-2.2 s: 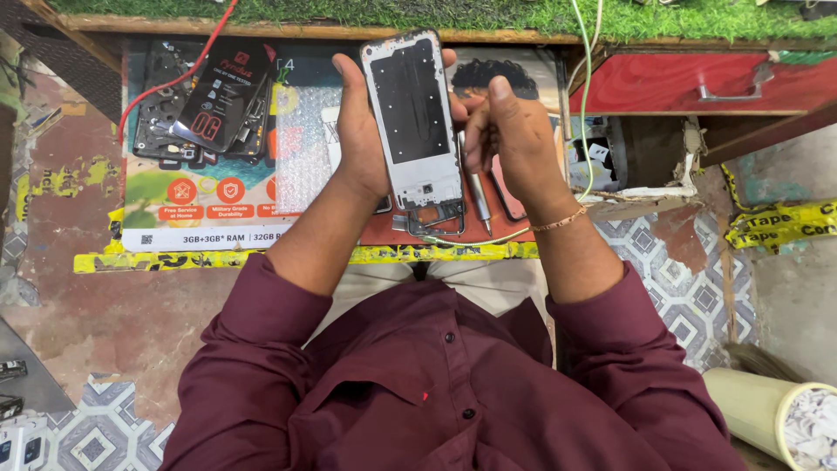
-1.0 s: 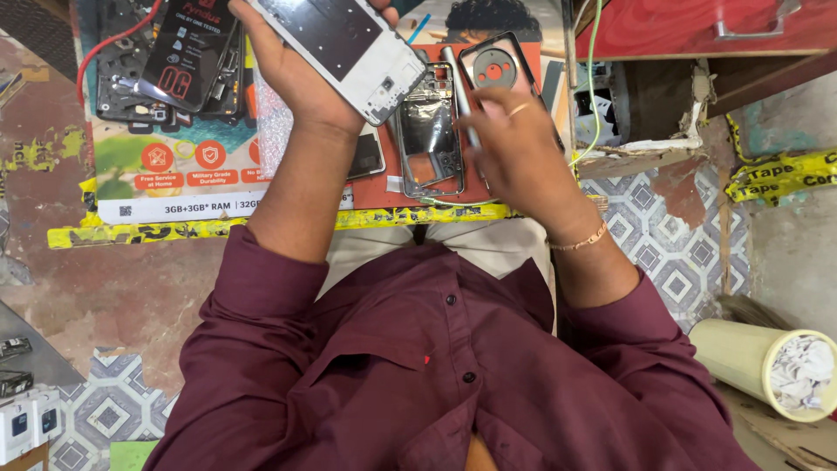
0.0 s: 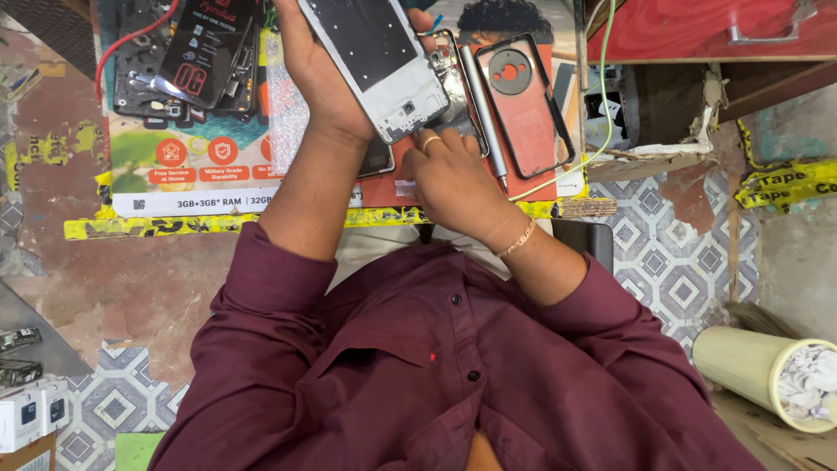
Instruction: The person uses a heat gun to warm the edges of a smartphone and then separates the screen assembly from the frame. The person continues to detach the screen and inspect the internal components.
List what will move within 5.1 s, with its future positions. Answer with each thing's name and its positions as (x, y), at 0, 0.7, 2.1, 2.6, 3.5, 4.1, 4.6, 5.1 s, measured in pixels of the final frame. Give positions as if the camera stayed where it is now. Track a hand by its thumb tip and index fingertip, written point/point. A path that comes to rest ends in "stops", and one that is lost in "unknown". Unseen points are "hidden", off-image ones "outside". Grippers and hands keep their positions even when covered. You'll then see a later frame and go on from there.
silver phone frame with black panel: (374, 55) (376, 49) (406, 95) (401, 99) (408, 80) (409, 70) (407, 77) (410, 71)
small metal razor blade: (404, 188) (461, 109) (410, 50) (406, 57) (403, 72) (385, 89) (398, 71) (385, 91)
left hand: outside outside (376, 59)/(412, 29) (376, 64)/(412, 27) (378, 64)/(418, 33) stops
right hand: (416, 191)/(410, 173) (473, 118)/(468, 100) (412, 67)/(417, 60) (408, 74)/(415, 67) (404, 84)/(411, 77) (390, 102)/(393, 89) (398, 88)/(404, 79) (390, 104)/(393, 93)

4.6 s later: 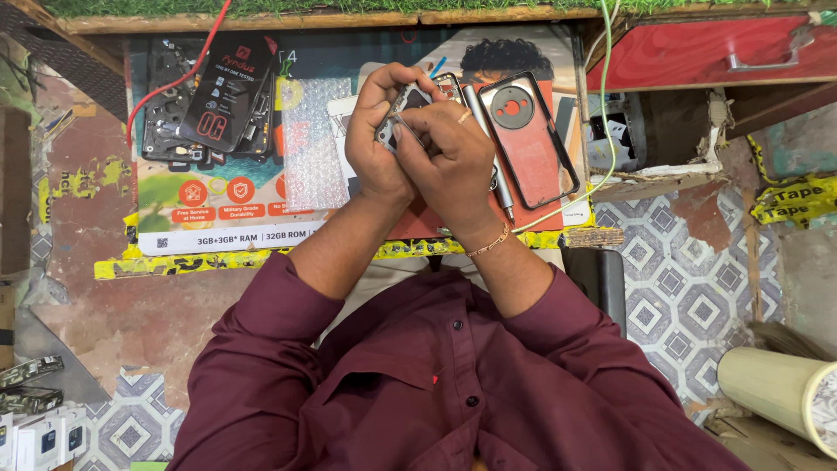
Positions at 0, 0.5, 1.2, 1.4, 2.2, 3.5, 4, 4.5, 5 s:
silver phone frame with black panel: (407, 118) (409, 113) (411, 114) (410, 112) (430, 176) (456, 138) (456, 155) stops
small metal razor blade: (396, 116) (385, 135) (395, 121) (388, 131) hidden hidden (474, 77) stops
left hand: (377, 105)/(411, 79) (382, 105)/(414, 83) (386, 101)/(414, 83) (390, 103)/(415, 88) (405, 93)/(433, 94) (409, 65)/(472, 39) (436, 91)/(488, 67) (444, 93)/(499, 116) (447, 92)/(500, 113)
right hand: (398, 129)/(403, 121) (392, 143)/(393, 134) (402, 129)/(410, 127) (392, 140)/(398, 133) (420, 146)/(409, 142) (483, 88)/(496, 65) (476, 86)/(481, 77) stops

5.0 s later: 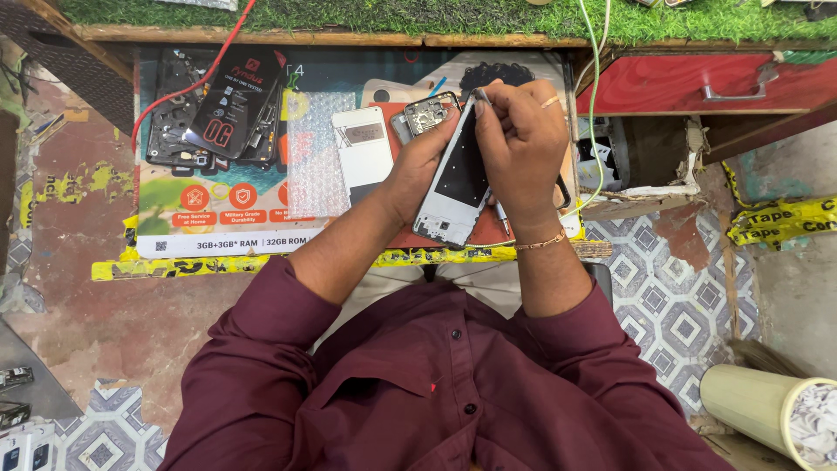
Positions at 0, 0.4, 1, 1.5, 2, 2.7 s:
silver phone frame with black panel: (456, 170) (450, 168) (452, 167) (449, 167) (452, 149) (451, 140)
small metal razor blade: (480, 94) (464, 113) (471, 106) (465, 110) hidden hidden
left hand: (451, 108)/(501, 129) (443, 105)/(491, 94) (454, 105)/(499, 89) (451, 101)/(498, 89) (445, 96)/(487, 77) (439, 85)/(478, 76)
right hand: (479, 102)/(486, 95) (470, 120)/(472, 111) (473, 114)/(479, 108) (468, 120)/(473, 116) (439, 164)/(441, 156) (426, 179)/(428, 171)

